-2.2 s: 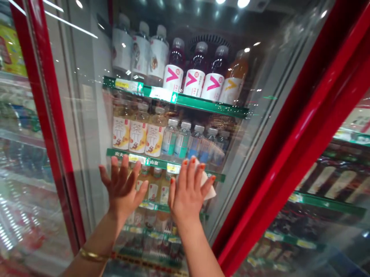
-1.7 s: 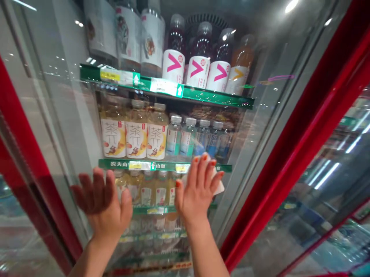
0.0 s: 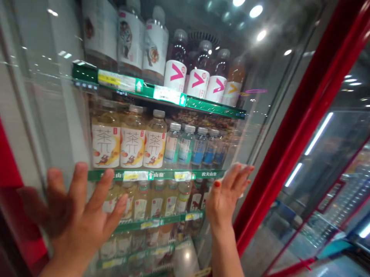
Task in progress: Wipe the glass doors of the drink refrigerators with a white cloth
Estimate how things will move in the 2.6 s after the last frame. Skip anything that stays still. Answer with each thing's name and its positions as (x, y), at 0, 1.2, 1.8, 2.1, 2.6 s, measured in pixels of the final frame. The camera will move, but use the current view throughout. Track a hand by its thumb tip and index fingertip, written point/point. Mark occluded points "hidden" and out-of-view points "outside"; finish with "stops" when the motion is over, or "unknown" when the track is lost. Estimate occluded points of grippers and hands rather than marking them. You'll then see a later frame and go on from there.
white cloth: (237, 178) (116, 154) (141, 162) (149, 173) (184, 199)
right hand: (208, 182)/(231, 165) (95, 176)/(52, 156) (118, 181)/(87, 163) (125, 183)/(123, 153) (173, 200)/(183, 183)

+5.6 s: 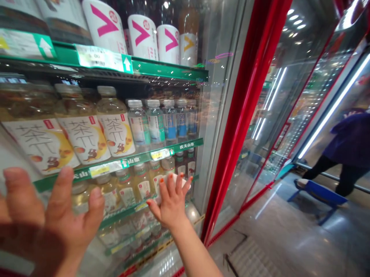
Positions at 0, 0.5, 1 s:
white cloth: (179, 185) (181, 184) (181, 196)
right hand: (150, 197)/(162, 178) (159, 198)/(169, 177) (164, 205)/(170, 190)

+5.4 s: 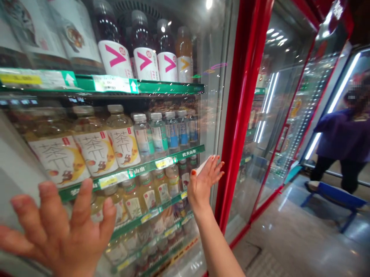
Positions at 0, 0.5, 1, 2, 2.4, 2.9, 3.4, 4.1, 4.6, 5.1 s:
white cloth: (205, 166) (197, 160) (185, 152) (107, 186) (77, 194) (92, 210) (148, 193) (182, 180) (180, 179) (205, 170)
right hand: (187, 174)/(208, 159) (176, 172)/(201, 154) (161, 171)/(181, 146) (91, 215)/(51, 203) (56, 231)/outside (74, 240)/(31, 239) (133, 209)/(120, 193) (162, 191)/(165, 173) (162, 195)/(172, 173) (191, 181)/(209, 164)

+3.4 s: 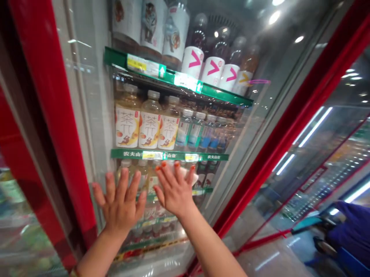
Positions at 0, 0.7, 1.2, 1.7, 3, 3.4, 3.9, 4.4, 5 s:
white cloth: (183, 175) (212, 176) (210, 174) (232, 177) (216, 185) (206, 185) (216, 187) (216, 186) (232, 165)
left hand: (145, 188)/(139, 174) (145, 188)/(138, 176) (144, 189)/(138, 176) (155, 193)/(155, 178) (169, 184)/(174, 170) (170, 182)/(174, 169) (172, 182)/(176, 168) (173, 181)/(175, 168) (167, 189)/(169, 173)
right hand: (165, 183)/(166, 166) (190, 178)/(203, 165) (190, 182)/(207, 167) (216, 181)/(238, 172) (195, 189)/(212, 174) (182, 190)/(195, 172) (194, 187)/(206, 173) (196, 186)/(205, 173) (217, 167)/(238, 156)

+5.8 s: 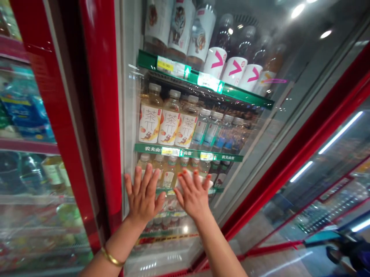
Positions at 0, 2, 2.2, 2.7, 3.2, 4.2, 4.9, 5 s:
white cloth: (198, 181) (239, 181) (228, 172) (219, 180) (220, 180) (244, 171) (229, 172) (247, 160)
right hand: (175, 186)/(174, 171) (224, 183)/(243, 175) (211, 176)/(230, 162) (203, 184)/(216, 171) (201, 181)/(215, 167) (222, 168)/(242, 157) (204, 172)/(216, 157) (221, 162)/(242, 148)

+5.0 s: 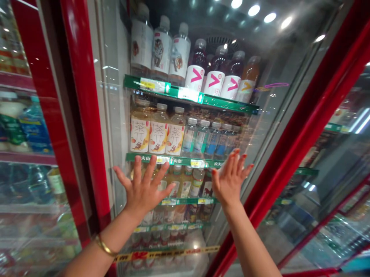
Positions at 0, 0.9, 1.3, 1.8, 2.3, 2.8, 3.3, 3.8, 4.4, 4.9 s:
white cloth: (230, 165) (257, 161) (241, 168) (254, 147) (227, 135) (202, 127) (160, 114) (158, 136) (220, 176) (225, 193)
left hand: (172, 182)/(169, 165) (182, 155)/(188, 135) (182, 156)/(187, 135) (164, 165)/(166, 147) (161, 167)/(161, 149) (147, 183)/(139, 171) (149, 181)/(140, 166) (153, 181)/(143, 164) (160, 181)/(151, 163) (153, 181)/(151, 164)
right hand: (207, 169)/(223, 154) (221, 159)/(235, 141) (211, 171)/(218, 154) (226, 151)/(249, 133) (195, 142)/(207, 119) (175, 134)/(179, 107) (139, 131)/(126, 101) (145, 149)/(129, 128) (198, 174)/(200, 160) (209, 190)/(223, 179)

